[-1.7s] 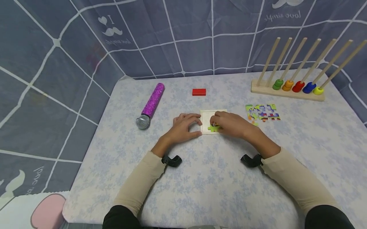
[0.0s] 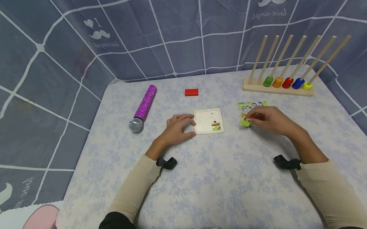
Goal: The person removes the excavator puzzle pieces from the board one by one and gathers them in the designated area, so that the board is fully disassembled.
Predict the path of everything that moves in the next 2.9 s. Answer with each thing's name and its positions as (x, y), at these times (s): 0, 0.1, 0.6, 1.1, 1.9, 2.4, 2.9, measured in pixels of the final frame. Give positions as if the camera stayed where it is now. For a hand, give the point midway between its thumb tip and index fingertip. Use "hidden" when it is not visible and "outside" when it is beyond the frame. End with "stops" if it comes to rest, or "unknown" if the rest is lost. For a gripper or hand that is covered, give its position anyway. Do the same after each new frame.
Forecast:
green puzzle piece: (250, 124) (255, 123) (259, 124) (257, 125) (261, 124) stops
right hand: (247, 121) (256, 120) (259, 122) (258, 126) (213, 130) stops

